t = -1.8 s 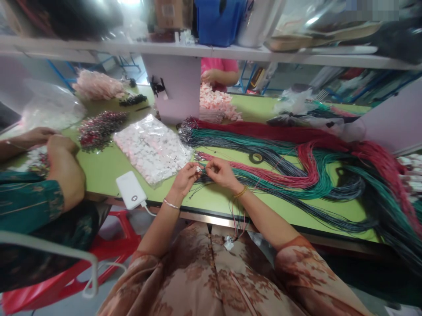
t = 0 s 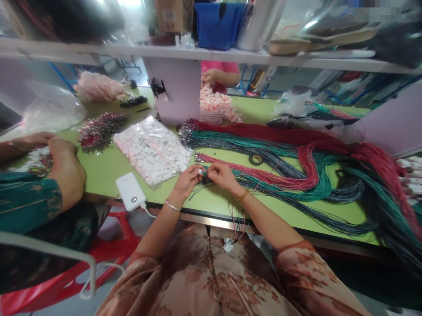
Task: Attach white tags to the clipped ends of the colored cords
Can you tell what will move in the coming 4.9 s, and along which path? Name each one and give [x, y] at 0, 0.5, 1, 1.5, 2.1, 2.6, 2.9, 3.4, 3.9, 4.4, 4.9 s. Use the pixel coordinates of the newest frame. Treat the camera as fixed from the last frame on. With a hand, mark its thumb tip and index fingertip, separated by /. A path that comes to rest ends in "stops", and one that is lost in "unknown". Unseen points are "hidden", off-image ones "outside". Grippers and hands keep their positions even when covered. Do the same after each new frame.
small white tag with cords: [200, 171] [201, 171] [231, 221] [197, 201] stops
small white tag: hidden hidden hidden hidden [187, 162] [200, 169] [201, 171] [198, 174] [199, 173] stops
left hand: [200, 170]/[202, 168] [203, 171]/[203, 166] [237, 230]/[243, 227] [184, 171]/[189, 170] [192, 166]/[189, 160] [200, 167]/[200, 166] [203, 170]/[201, 169] [199, 172]/[198, 172] [201, 171]/[200, 170] [199, 169]/[199, 166] [200, 169]/[198, 167]
right hand: [208, 173]/[210, 176] [204, 173]/[209, 178] [203, 187]/[203, 188] [201, 184]/[202, 186] [202, 171]/[203, 173] [207, 174]/[209, 175] [206, 175]/[207, 178] [211, 166]/[213, 167] [215, 161]/[216, 163] [206, 166]/[207, 168] [208, 171]/[210, 174]

